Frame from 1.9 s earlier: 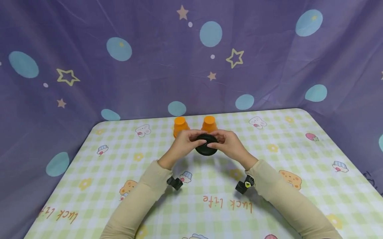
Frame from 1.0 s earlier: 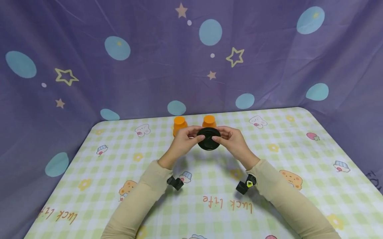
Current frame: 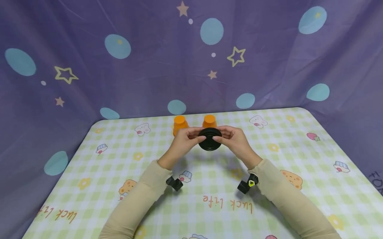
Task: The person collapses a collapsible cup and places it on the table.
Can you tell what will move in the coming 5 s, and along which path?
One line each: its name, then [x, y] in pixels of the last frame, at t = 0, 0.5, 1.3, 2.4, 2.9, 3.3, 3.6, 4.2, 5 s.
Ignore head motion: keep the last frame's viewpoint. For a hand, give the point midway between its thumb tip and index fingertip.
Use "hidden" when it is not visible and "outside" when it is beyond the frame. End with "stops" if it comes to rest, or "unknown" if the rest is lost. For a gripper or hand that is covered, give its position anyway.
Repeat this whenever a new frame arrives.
black collapsible cup: [210, 139] [211, 140] [211, 141] [209, 138] [212, 133] [212, 134] [212, 135] [212, 136] [221, 131]
right hand: [209, 133] [209, 135] [212, 138] [210, 134] [212, 128] [213, 131] [212, 133] [210, 134] [219, 130]

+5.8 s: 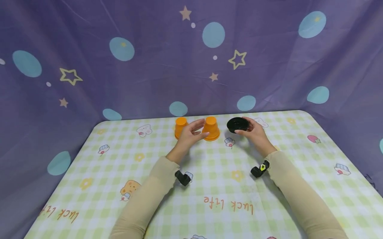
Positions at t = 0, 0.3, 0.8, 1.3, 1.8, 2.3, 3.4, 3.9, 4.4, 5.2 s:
orange collapsible cup: [211, 129] [211, 129] [211, 129] [214, 127] [213, 127] [212, 128] [211, 131] [211, 134] [214, 137] [215, 135]
left hand: [202, 126] [203, 124] [204, 125] [205, 127] [206, 126] [206, 126] [203, 129] [202, 134] [204, 137] [205, 137]
right hand: [234, 123] [235, 124] [235, 126] [236, 128] [237, 127] [241, 122] [218, 127] [212, 128] [210, 131] [213, 128]

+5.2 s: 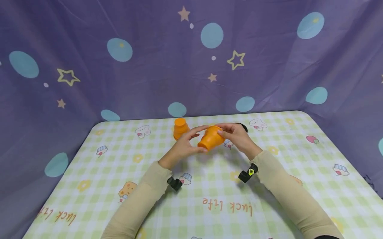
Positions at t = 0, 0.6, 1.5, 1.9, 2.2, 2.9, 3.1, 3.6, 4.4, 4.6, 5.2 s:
orange collapsible cup: [212, 138] [210, 144] [208, 147] [208, 147] [207, 146] [206, 144] [207, 143] [211, 136] [205, 139] [207, 143] [207, 146]
left hand: [204, 138] [204, 136] [201, 139] [200, 139] [200, 138] [200, 135] [200, 133] [199, 132] [197, 131] [199, 134] [201, 136]
right hand: [212, 129] [210, 135] [206, 137] [205, 138] [205, 138] [205, 136] [206, 134] [210, 129] [207, 133] [205, 136] [200, 139]

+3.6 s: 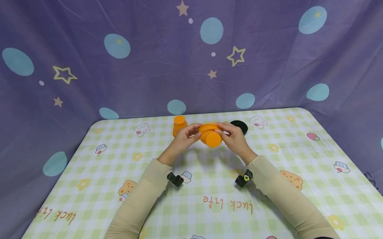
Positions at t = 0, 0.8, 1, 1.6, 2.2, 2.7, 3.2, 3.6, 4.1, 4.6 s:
orange collapsible cup: [211, 135] [205, 137] [207, 142] [206, 145] [209, 138] [209, 137] [206, 140] [206, 140] [205, 144] [207, 139]
right hand: [210, 128] [207, 132] [205, 134] [200, 137] [205, 130] [206, 129] [205, 131] [204, 133] [202, 138] [208, 134]

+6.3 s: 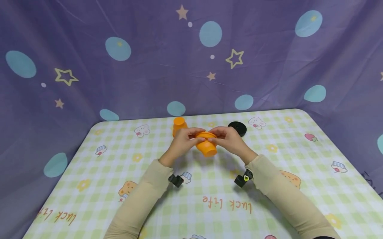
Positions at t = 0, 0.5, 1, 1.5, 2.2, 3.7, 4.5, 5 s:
orange collapsible cup: [206, 143] [208, 142] [210, 136] [208, 136] [207, 137] [209, 142] [210, 137] [209, 138]
right hand: [203, 137] [206, 135] [211, 128] [209, 129] [208, 130] [206, 135] [210, 130] [208, 131]

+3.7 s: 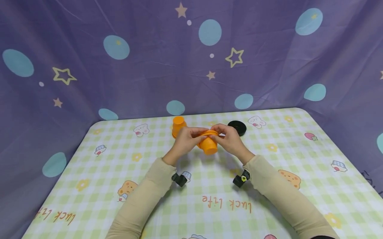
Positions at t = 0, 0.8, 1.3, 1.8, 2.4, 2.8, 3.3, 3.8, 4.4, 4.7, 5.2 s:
orange collapsible cup: [208, 142] [209, 137] [209, 138] [208, 139] [207, 139] [207, 137] [206, 138] [209, 132] [209, 131] [209, 131] [208, 137]
left hand: [204, 133] [201, 132] [201, 135] [202, 136] [201, 137] [202, 132] [201, 130] [199, 128] [201, 127] [199, 125] [200, 129]
right hand: [205, 134] [209, 129] [208, 131] [204, 135] [203, 136] [205, 131] [205, 131] [209, 125] [210, 125] [211, 125] [206, 133]

